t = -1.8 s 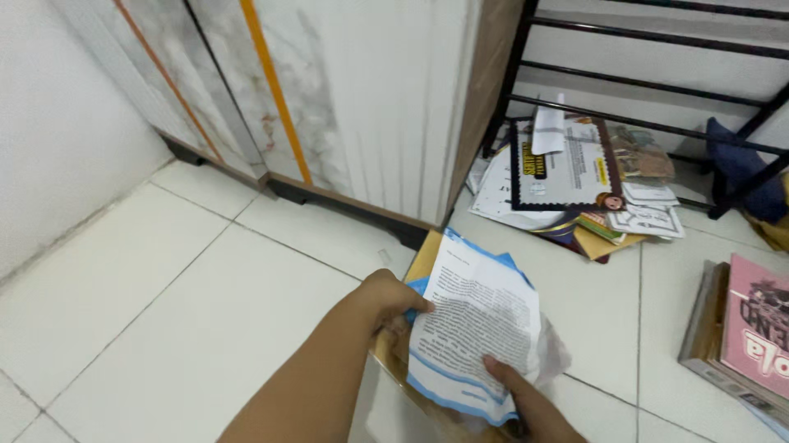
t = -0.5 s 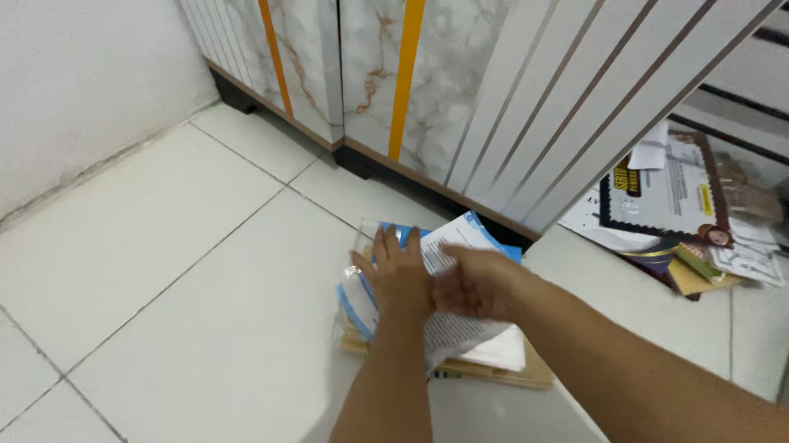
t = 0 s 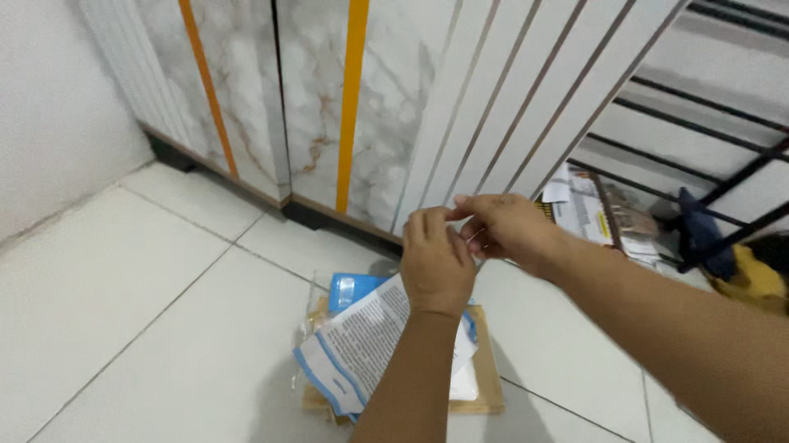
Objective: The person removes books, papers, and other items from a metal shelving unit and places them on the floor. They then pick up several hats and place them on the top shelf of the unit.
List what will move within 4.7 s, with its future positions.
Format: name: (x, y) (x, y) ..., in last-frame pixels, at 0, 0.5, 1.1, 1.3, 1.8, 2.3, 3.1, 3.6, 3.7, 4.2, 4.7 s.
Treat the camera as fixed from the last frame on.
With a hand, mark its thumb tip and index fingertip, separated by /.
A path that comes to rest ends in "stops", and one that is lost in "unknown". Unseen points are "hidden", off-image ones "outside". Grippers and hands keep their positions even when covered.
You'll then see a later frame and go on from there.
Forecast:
stack of certificates, booklets and folders: (592, 228) (592, 228) (592, 228) (592, 228) (592, 228) (615, 208) (602, 206) (595, 208) (593, 210) (603, 209) (591, 216)
dark-bordered certificate: (584, 207) (584, 207) (584, 207) (584, 207) (584, 207) (584, 207) (626, 160) (612, 167) (610, 167) (614, 167) (604, 177)
folded white paper: (556, 186) (556, 186) (556, 186) (556, 186) (556, 186) (556, 186) (556, 186) (560, 141) (560, 141) (561, 135) (549, 135)
clear pouch with yellow zipper: (635, 219) (635, 219) (635, 219) (635, 219) (635, 219) (635, 219) (635, 219) (640, 177) (651, 176) stops
sheets with Arabic writing: (641, 250) (641, 250) (641, 250) (641, 250) (641, 250) (658, 217) (656, 222) (664, 222) (665, 223) (679, 216) (667, 225)
left hand: (454, 229)/(451, 213) (596, 186)/(623, 136) (734, 186)/(700, 111) (727, 205)/(681, 145) (658, 250)/(615, 210) (621, 255)/(579, 225) (618, 245)/(584, 233) (567, 244)/(520, 242) (556, 231)/(506, 241) (560, 220)/(547, 231) (565, 242)/(556, 234)
right hand: (462, 199)/(452, 219) (661, 137)/(630, 174) outside/(786, 180) outside/(744, 198) (671, 233)/(649, 271) (647, 226)/(624, 237) (616, 230)/(604, 233) (627, 237)/(614, 243) (631, 242)/(616, 244) (642, 230)/(621, 235) (615, 260)/(606, 256)

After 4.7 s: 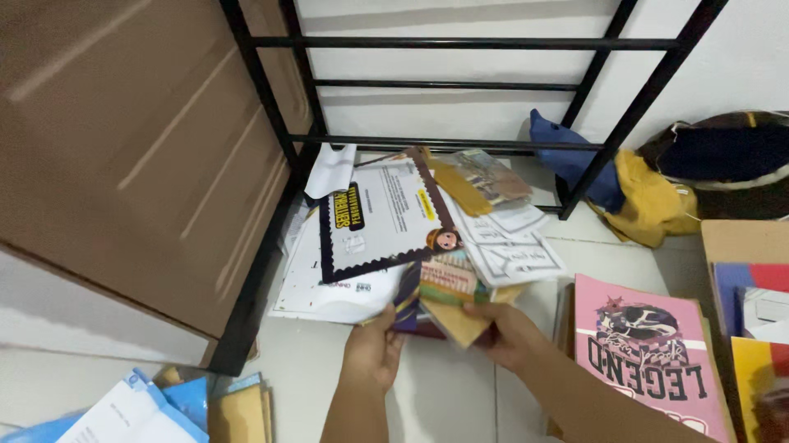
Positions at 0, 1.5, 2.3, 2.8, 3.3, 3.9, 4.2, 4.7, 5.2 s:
stack of certificates, booklets and folders: (394, 273) outside hidden hidden hidden hidden hidden outside outside
dark-bordered certificate: (385, 219) (146, 149) hidden hidden hidden hidden hidden hidden hidden
folded white paper: (330, 171) hidden outside stops
clear pouch with yellow zipper: (478, 181) (467, 226) stops
sheets with Arabic writing: (508, 244) (475, 264) stops
left hand: (390, 307)/(386, 294) (262, 440)/(295, 350) unknown
right hand: (468, 304)/(465, 295) outside/(609, 374) unknown

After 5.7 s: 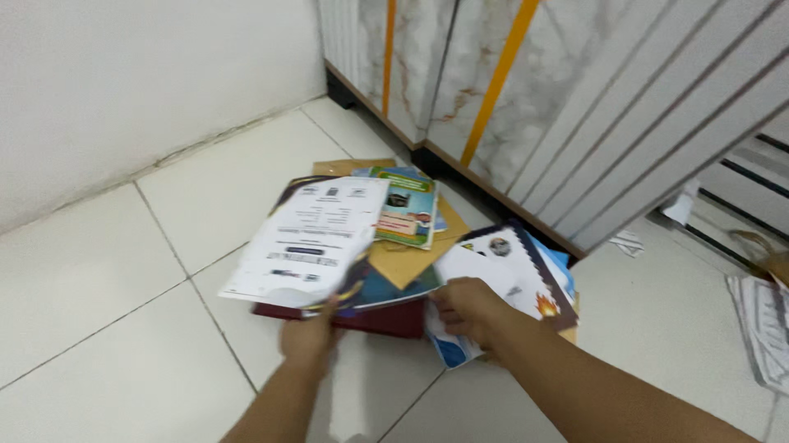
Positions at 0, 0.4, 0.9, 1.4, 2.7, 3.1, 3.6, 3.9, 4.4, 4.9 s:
stack of certificates, booklets and folders: (351, 246) (305, 250) (293, 257) (425, 195) stops
dark-bordered certificate: (505, 271) (465, 259) (445, 153) (375, 217) (308, 256) stops
folded white paper: (679, 204) (679, 204) (679, 204) (679, 204) (679, 204) (679, 204) (679, 204) (679, 204) (679, 204) (698, 177)
small printed paper sheets: (626, 242) (626, 242) (626, 242) (626, 242) (626, 242) (626, 242) (626, 242) (618, 207) (653, 222) (653, 222)
left hand: (333, 297)/(322, 312) (259, 313)/(243, 316) (257, 318)/(243, 319) (328, 293)/(291, 291) (706, 339)/(688, 309) (650, 321)/(632, 300) (609, 293)/(597, 270) (601, 291)/(592, 266) (614, 285)/(604, 256) (615, 291)/(593, 270)
right hand: (433, 296)/(440, 289) (455, 281)/(469, 235) (493, 195)/(520, 108) (407, 258)/(351, 240) outside (733, 320)/(741, 291) (619, 266)/(631, 229) (582, 256)/(565, 231) (628, 269)/(624, 267) (603, 218)/(607, 189)

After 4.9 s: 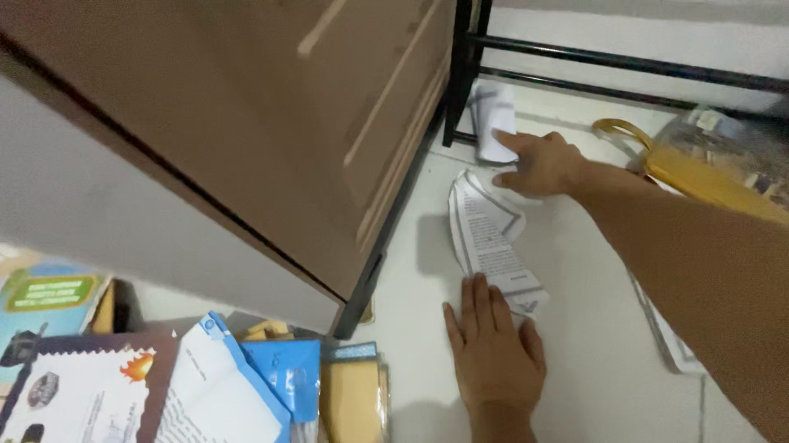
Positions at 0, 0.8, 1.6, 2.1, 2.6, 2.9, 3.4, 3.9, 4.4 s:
folded white paper: (496, 123) (550, 274) (569, 228) (569, 228) (569, 228) (569, 228) (569, 274) (590, 298) outside
small printed paper sheets: (493, 244) (498, 246) (510, 259) (522, 249) (525, 245) (523, 244) (523, 233) (513, 252) outside
clear pouch with yellow zipper: (721, 166) (721, 166) (689, 174) (682, 179) (636, 235) (623, 245) (602, 298) (583, 309) (589, 292)
sheets with Arabic writing: (666, 322) (666, 322) (686, 295) (690, 297) (696, 328) (676, 337) (656, 392) (605, 411) outside
left hand: (527, 323)/(490, 289) (545, 327)/(511, 279) (539, 314)/(502, 278) (542, 308)/(506, 274) (543, 304)/(507, 271) (536, 302)/(509, 271) (535, 322)/(494, 257) (503, 313)/(521, 279) (590, 340)/(555, 365)
right hand: (499, 185)/(497, 133) (602, 325)/(567, 319) (602, 254)/(655, 170) (619, 253)/(653, 216) (668, 241)/(717, 218) (650, 256)/(668, 245) (602, 305)/(611, 266) (590, 295)/(611, 271) (695, 352)/(614, 338)

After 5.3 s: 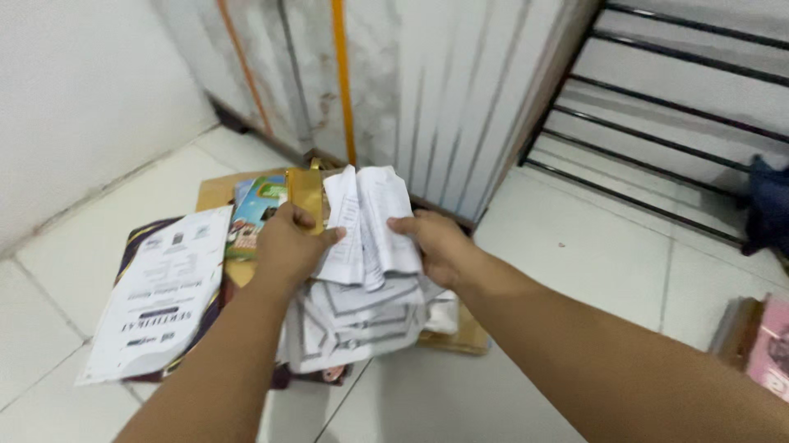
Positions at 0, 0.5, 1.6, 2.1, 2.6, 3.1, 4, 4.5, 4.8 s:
folded white paper: (385, 224) (337, 247) (245, 300) hidden hidden hidden hidden hidden hidden
small printed paper sheets: (341, 228) (326, 251) hidden hidden hidden hidden hidden hidden hidden
clear pouch with yellow zipper: (311, 199) (296, 239) (302, 273) hidden hidden hidden hidden hidden hidden
sheets with Arabic writing: (357, 317) (343, 325) (292, 352) hidden hidden hidden hidden hidden hidden
blue fabric pencil case: (768, 203) (768, 203) (768, 203) (768, 203) (724, 190) (732, 187) outside outside outside
notebook stack with pink cover: (764, 351) (764, 351) (764, 351) (764, 351) (764, 351) (764, 351) (764, 351) (715, 321) (701, 319)
left hand: (343, 236)/(308, 229) (321, 256)/(293, 240) (562, 264)/(537, 238) (575, 276)/(551, 257) (573, 267)/(553, 240) (571, 274)/(557, 241) (560, 269)/(552, 247) (785, 334)/(787, 301) (725, 323)/(725, 284)
right hand: (390, 221)/(381, 218) (356, 239)/(372, 225) (593, 247)/(580, 223) (650, 263)/(651, 248) (729, 236)/(762, 238) (719, 227)/(751, 208) outside outside (741, 335)/(740, 296)

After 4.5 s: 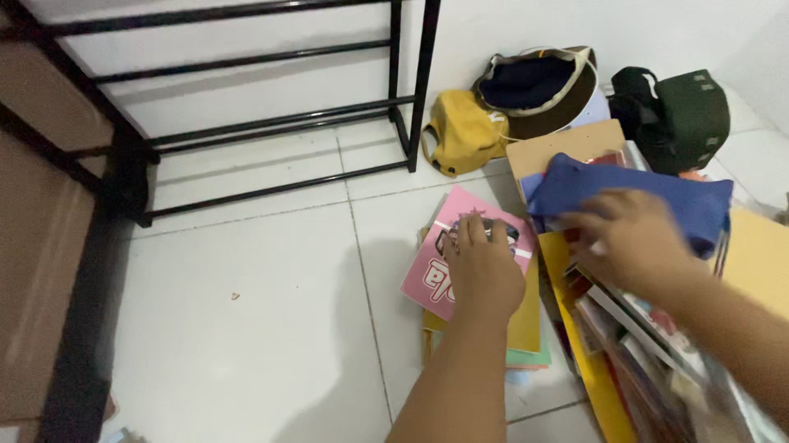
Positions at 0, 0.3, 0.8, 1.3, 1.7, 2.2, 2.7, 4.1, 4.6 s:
blue fabric pencil case: (631, 201) (590, 201) stops
notebook stack with pink cover: (469, 258) (455, 266) (476, 270) (479, 264) (479, 271) (447, 282) (443, 281) (437, 275) (426, 268)
left hand: (508, 260)/(495, 222) (462, 280)/(443, 235) (418, 285)/(407, 249) (441, 274)/(412, 255) (446, 236)/(412, 207) (420, 300)/(423, 265) (432, 281)/(405, 218) (464, 229)/(460, 202) (453, 226)/(447, 205)
right hand: (580, 252)/(568, 215) (478, 286)/(458, 244) (423, 302)/(430, 250) (453, 275)/(456, 242) (456, 261)/(469, 229) (448, 256)/(469, 226) (450, 259)/(473, 229) (460, 265)/(472, 228) (449, 270)/(458, 238)

